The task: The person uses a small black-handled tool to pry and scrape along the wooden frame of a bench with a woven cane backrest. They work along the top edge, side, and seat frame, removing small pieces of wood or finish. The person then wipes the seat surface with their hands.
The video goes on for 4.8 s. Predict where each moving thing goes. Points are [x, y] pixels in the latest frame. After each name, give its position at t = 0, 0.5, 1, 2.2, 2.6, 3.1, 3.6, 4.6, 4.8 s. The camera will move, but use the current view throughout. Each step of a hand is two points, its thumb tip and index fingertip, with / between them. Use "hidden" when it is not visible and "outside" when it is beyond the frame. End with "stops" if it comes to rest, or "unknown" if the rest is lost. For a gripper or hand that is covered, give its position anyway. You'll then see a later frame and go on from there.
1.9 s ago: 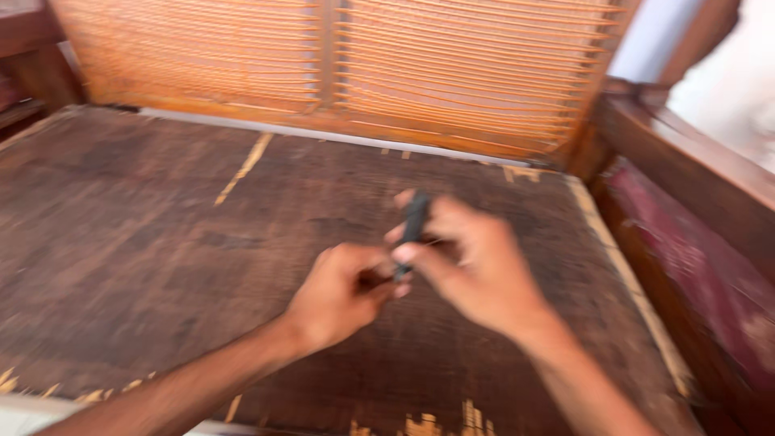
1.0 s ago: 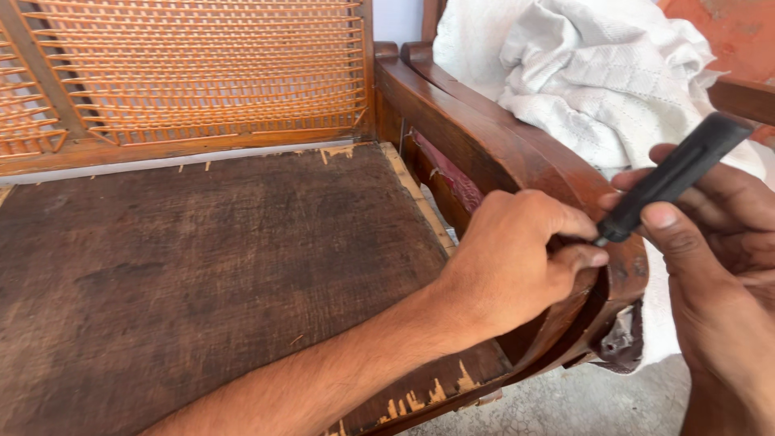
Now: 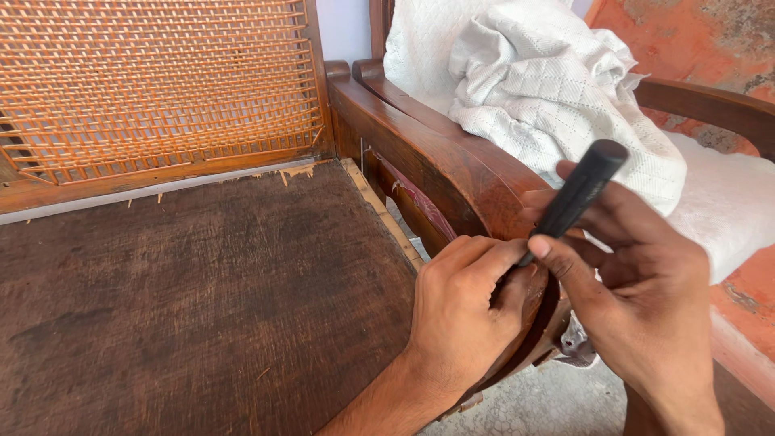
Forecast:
small black-handled screwdriver: [572, 201] [559, 192] [557, 214] [564, 195] [576, 210] [571, 217] [565, 212] [561, 209] [573, 214]
right hand: [543, 244]/[564, 180] [521, 229]/[570, 187] [530, 244]/[558, 198] [534, 224]/[568, 164] [548, 243]/[574, 189] [541, 250]/[582, 177] [540, 235]/[584, 194] [527, 235]/[567, 213] [530, 242]/[568, 205]

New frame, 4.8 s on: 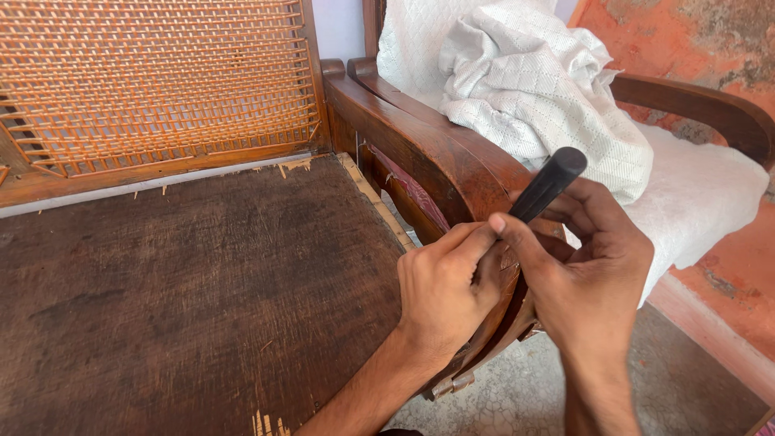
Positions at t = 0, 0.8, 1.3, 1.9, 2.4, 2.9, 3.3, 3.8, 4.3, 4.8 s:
small black-handled screwdriver: [539, 194] [548, 199] [579, 201] [574, 215] [575, 208] [429, 189] [240, 192] outside outside outside
left hand: [495, 244]/[494, 228] [497, 250]/[500, 233] [509, 250]/[503, 226] [494, 249]/[500, 228] [493, 248]/[499, 229] [348, 211]/[355, 180] [167, 231]/[146, 159] outside outside outside
right hand: [501, 219]/[533, 185] [500, 239]/[525, 181] [538, 219]/[564, 191] [517, 225]/[560, 179] [522, 200]/[547, 200] [403, 187]/[399, 162] [203, 197]/[230, 147] outside outside outside

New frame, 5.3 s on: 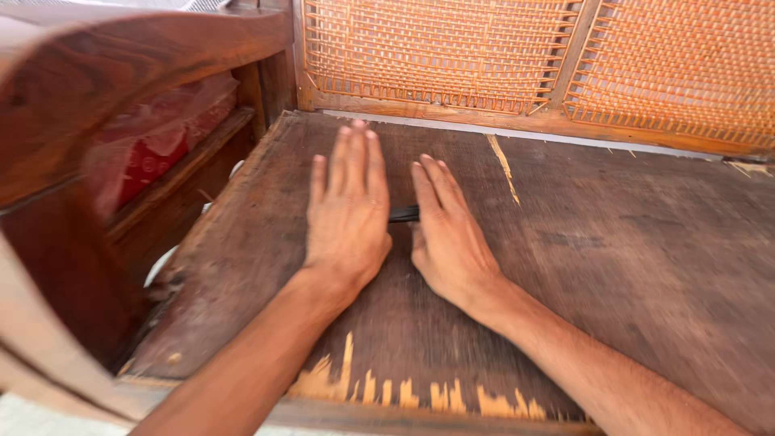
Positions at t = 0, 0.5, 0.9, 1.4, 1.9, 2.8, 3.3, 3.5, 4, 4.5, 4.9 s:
small black-handled screwdriver: [403, 214] [398, 215] [399, 217] [399, 227] [385, 250] [302, 331] [96, 412] [101, 428] [120, 424] outside outside
left hand: [361, 217]/[367, 130] [364, 215]/[370, 143] [363, 219]/[372, 149] [366, 224]/[374, 178] [351, 252]/[361, 220] [287, 347]/[306, 311] [84, 372]/[127, 365] [104, 368]/[147, 367] [118, 370]/[155, 368] [131, 340]/[155, 347] [140, 345]/[157, 345]
right hand: [427, 226]/[420, 161] [415, 229]/[425, 187] [420, 231]/[427, 189] [428, 245]/[419, 209] [415, 264]/[402, 233] [338, 355]/[326, 307] outside outside outside outside outside

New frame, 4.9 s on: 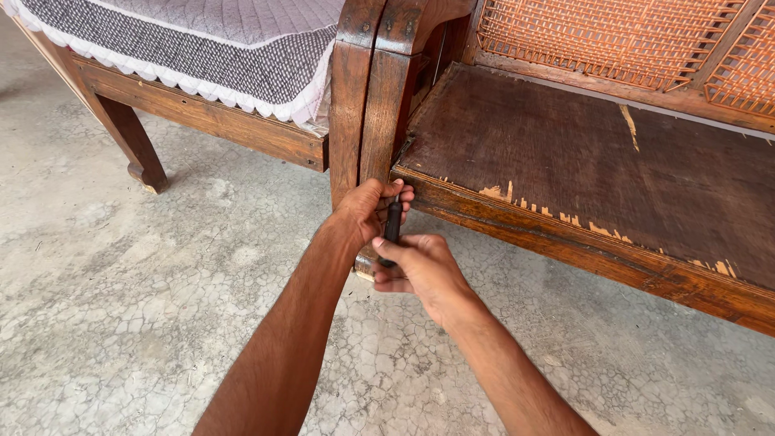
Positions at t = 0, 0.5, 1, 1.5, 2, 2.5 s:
right hand: [378, 244]/[374, 255] [392, 232]/[379, 248] [372, 247]/[363, 248] [370, 259]/[371, 259] [369, 240]/[359, 240] [367, 245]/[372, 252]

